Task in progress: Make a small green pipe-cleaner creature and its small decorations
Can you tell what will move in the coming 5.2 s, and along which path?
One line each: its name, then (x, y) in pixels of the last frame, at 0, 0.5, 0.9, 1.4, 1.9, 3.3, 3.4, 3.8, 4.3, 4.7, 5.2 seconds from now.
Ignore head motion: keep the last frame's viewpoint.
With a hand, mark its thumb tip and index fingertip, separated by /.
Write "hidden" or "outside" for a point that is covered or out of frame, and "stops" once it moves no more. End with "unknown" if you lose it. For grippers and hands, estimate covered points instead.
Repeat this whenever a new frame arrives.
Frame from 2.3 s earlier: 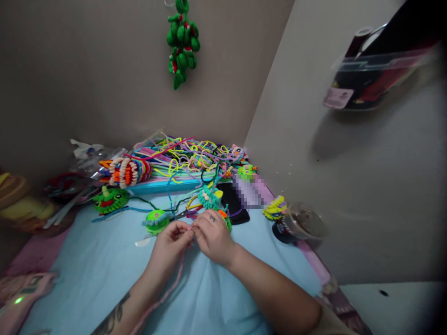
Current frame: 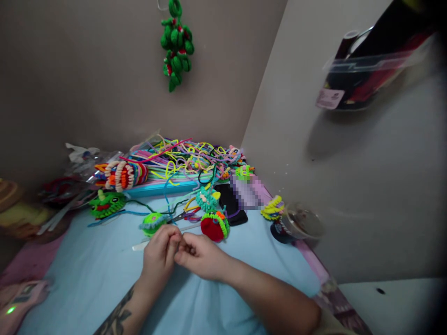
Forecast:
left hand: (176, 234)/(179, 241) (170, 230)/(174, 239) (174, 232)/(178, 240) (177, 233)/(179, 241) (178, 236)/(181, 243) (189, 232)/(190, 227) (189, 232)/(191, 229) (189, 233)/(192, 232) stops
right hand: (174, 258)/(183, 255) (248, 195)/(244, 197) (253, 210)/(250, 193) (254, 208)/(252, 193) (260, 217)/(258, 204) (245, 192)/(242, 180) (243, 190)/(240, 178) (241, 186)/(237, 177) (232, 223)/(237, 206) (230, 221)/(235, 204) (231, 214)/(238, 201)

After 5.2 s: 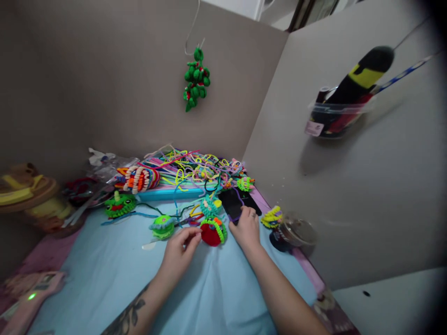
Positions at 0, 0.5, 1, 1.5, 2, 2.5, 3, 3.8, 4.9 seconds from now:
pink pipe cleaner: (199, 232) (201, 234) (189, 223) (193, 228) (194, 229) (195, 231) (196, 234) (199, 237) (197, 232)
black smartphone: (233, 206) (241, 195) (239, 200) stops
purple pipe cleaner: (242, 203) (245, 191) (247, 203) stops
left hand: (200, 234)/(202, 234) (202, 238)/(206, 238) (191, 224)/(189, 224) (196, 226)/(194, 230) (195, 229)/(194, 232) (194, 233)/(198, 229) (200, 235)/(196, 245) (202, 234)/(197, 245) (200, 232)/(196, 238)
right hand: (234, 220)/(241, 208) (238, 202)/(249, 197) (196, 227)/(189, 224) (198, 230)/(191, 226) (199, 226)/(196, 231) (199, 227)/(197, 235) (198, 234)/(194, 234) (200, 232)/(199, 237) (199, 231)/(198, 234)

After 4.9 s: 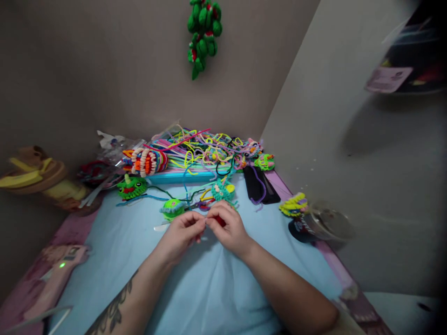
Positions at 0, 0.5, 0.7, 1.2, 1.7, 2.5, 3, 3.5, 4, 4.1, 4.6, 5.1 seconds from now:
pink pipe cleaner: (205, 220) (204, 219) (203, 217) (202, 218) (199, 224) (204, 223) (204, 225) (203, 226) (196, 233) (195, 242) (209, 235) (202, 233)
left hand: (208, 221)/(204, 226) (208, 220)/(209, 222) (207, 217)/(205, 225) (205, 216)/(201, 221) (204, 223)/(197, 230) (206, 224)/(200, 220) (199, 231)/(206, 222) (200, 222)/(206, 230) (202, 217)/(200, 232) (204, 219)/(204, 231) (208, 229)/(205, 227) (205, 216)/(202, 214)
right hand: (207, 219)/(207, 222) (207, 220)/(204, 222) (207, 219)/(202, 214) (207, 220)/(198, 217) (203, 224)/(201, 224) (205, 225)/(203, 227) (204, 224)/(202, 229) (207, 226)/(201, 223) (209, 224)/(202, 222) (210, 223)/(204, 222) (206, 225)/(204, 227) (209, 223)/(201, 212)

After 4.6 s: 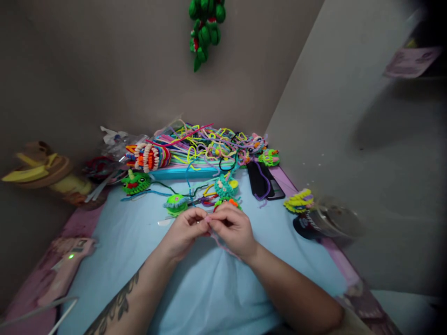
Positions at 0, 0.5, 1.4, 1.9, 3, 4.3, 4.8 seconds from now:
pink pipe cleaner: (212, 230) (205, 228) (207, 233) (201, 237) (209, 220) (206, 226) (209, 221)
left hand: (211, 224)/(208, 222) (208, 211)/(205, 209) (205, 220)/(201, 219) (207, 219)/(204, 218) (211, 220)/(209, 211) (212, 222)/(208, 224) (210, 220)/(210, 226)
right hand: (209, 220)/(207, 222) (212, 218)/(204, 207) (209, 217)/(202, 215) (210, 219)/(203, 217) (208, 220)/(209, 225) (209, 218)/(207, 219) (206, 224)/(209, 223)

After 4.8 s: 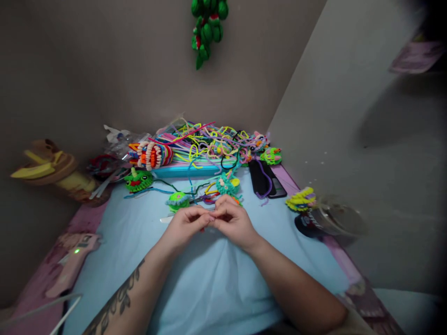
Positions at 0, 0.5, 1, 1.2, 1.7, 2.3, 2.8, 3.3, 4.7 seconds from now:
right hand: (208, 221)/(211, 220) (211, 220)/(206, 218) (219, 212)/(211, 208) (216, 211)/(209, 206) (214, 219)/(206, 214) (214, 217)/(207, 217) (218, 213)/(214, 215) (212, 218)/(209, 220) (213, 214)/(208, 213)

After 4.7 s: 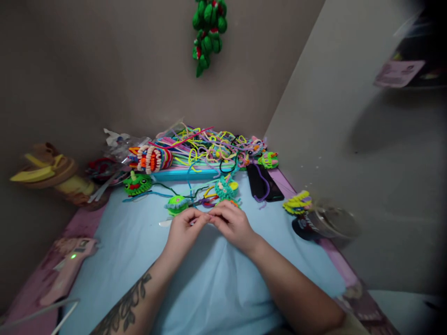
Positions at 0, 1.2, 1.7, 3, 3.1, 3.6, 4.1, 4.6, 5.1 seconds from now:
pink pipe cleaner: (209, 217) (205, 224) (179, 219) (208, 213) (207, 213) (206, 213) (208, 214) (208, 215) (208, 219)
thin pale stick: hidden (209, 224) (197, 217) hidden hidden hidden hidden hidden hidden
left hand: (208, 215)/(208, 222) (205, 222)/(207, 231) (184, 219)/(183, 220) (208, 212)/(210, 217) (207, 212)/(209, 217) (206, 212)/(205, 221) (211, 215)/(210, 217) (208, 214)/(210, 217) (212, 219)/(208, 226)
right hand: (212, 218)/(207, 217) (209, 236)/(207, 224) (209, 232)/(205, 227) (213, 217)/(204, 214) (212, 217)/(204, 213) (213, 216)/(204, 213) (213, 215)/(205, 214) (213, 218)/(205, 217) (210, 222)/(205, 219)

